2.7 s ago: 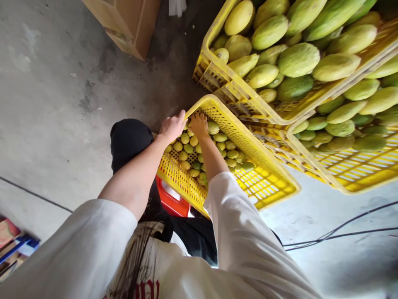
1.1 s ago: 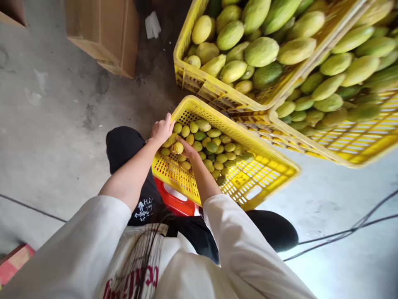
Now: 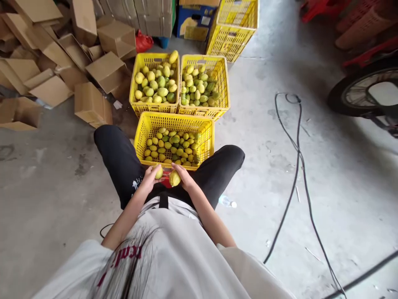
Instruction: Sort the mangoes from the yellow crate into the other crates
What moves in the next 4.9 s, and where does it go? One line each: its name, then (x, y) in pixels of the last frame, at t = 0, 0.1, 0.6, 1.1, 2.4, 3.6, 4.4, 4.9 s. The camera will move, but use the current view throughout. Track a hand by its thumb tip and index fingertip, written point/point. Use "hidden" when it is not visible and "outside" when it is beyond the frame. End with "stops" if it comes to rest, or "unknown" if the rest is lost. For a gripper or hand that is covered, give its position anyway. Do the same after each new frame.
round yellow-green fruit: (159, 173) (157, 170) (163, 159) (164, 159) (175, 115) (175, 114) (177, 115) (178, 118)
elongated yellow fruit: (175, 179) (175, 176) (181, 164) (182, 156) (189, 121) (188, 115) stops
left hand: (164, 163)/(160, 166) (163, 161)/(158, 165) (160, 156)/(162, 154) (164, 152)/(161, 155) (175, 107)/(180, 111) (179, 109)/(180, 109) (176, 111)/(179, 109) (183, 114)/(181, 114)
right hand: (167, 162)/(171, 169) (168, 158)/(171, 168) (184, 158)/(182, 158) (184, 152)/(183, 152) (185, 113)/(184, 114) (185, 108)/(189, 108) (187, 111)/(188, 112) (184, 115)/(190, 112)

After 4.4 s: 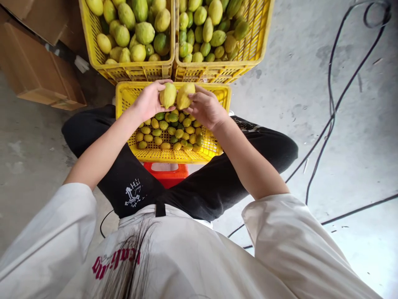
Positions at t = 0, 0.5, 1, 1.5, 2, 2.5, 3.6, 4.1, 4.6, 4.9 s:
round yellow-green fruit: (168, 95) (170, 99) (171, 90) (172, 100) (168, 96) (174, 102) (170, 101) (171, 105) (173, 103) (168, 104)
elongated yellow fruit: (185, 96) (188, 97) (188, 95) (188, 103) (185, 102) (189, 105) (186, 100) (189, 103) stops
left hand: (166, 87)/(171, 83) (178, 92)/(175, 91) (173, 88)/(172, 78) (172, 95)/(177, 90) (178, 96)/(173, 83) (178, 100)/(178, 92) (172, 90)/(174, 92) (181, 99)/(176, 99) (173, 96)/(174, 94) (177, 101)/(170, 95)
right hand: (184, 90)/(187, 87) (180, 97)/(189, 87) (192, 88)/(188, 84) (177, 92)/(185, 94) (180, 87)/(183, 94) (182, 88)/(187, 94) (183, 86)/(187, 93) (177, 99)/(193, 95) (183, 98)/(189, 92) (171, 101)/(184, 98)

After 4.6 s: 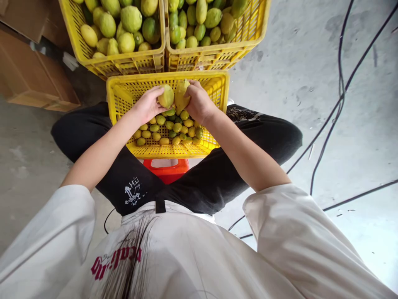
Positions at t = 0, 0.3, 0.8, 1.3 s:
right hand: (175, 90)/(182, 83) (162, 94)/(177, 90) (172, 92)/(178, 85) (163, 91)/(176, 89)

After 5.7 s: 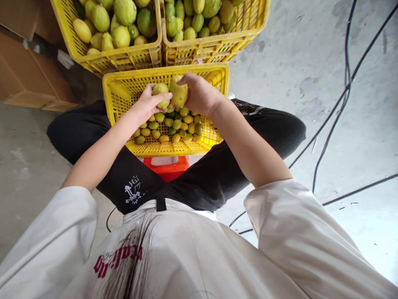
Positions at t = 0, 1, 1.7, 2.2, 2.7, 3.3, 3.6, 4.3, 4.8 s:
round yellow-green fruit: (161, 96) (163, 94) (163, 93) (163, 94) (164, 89) (163, 90) (165, 88) (166, 95) (163, 96)
elongated yellow fruit: (178, 91) (179, 90) (180, 89) (179, 88) (182, 81) (180, 86) (181, 85) (181, 84) (179, 82)
left hand: (171, 92)/(162, 84) (166, 90)/(167, 85) (171, 85)/(164, 83) (167, 86)/(169, 81) (163, 81)/(171, 79) (168, 84)/(170, 76) (165, 88)/(171, 75) (175, 95)/(168, 83) (174, 91)/(163, 85)
right hand: (174, 84)/(179, 80) (177, 87)/(173, 81) (176, 85)/(182, 77) (179, 84)/(183, 71) (179, 79)/(177, 71) (184, 85)/(182, 70) (182, 86)/(179, 73) (180, 76)/(183, 70) (178, 79)/(178, 70)

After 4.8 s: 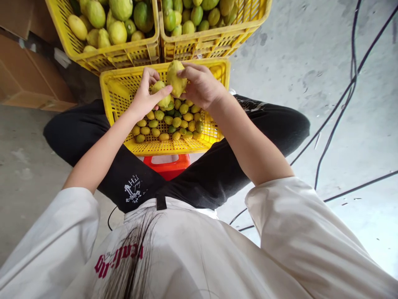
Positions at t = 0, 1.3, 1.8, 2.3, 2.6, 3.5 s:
round yellow-green fruit: (161, 94) (166, 97) (165, 97) (163, 92) (160, 90) (153, 91)
elongated yellow fruit: (177, 79) (182, 90) (180, 86) (180, 85) (180, 81) (181, 91)
left hand: (172, 88)/(161, 82) (177, 96)/(169, 84) (176, 94)/(169, 85) (172, 73)/(164, 81) (167, 59)/(160, 83) (158, 75)/(157, 82)
right hand: (176, 75)/(176, 66) (170, 82)/(179, 77) (169, 84)/(178, 79) (170, 85)/(175, 73) (179, 74)/(178, 69) (163, 70)/(175, 77)

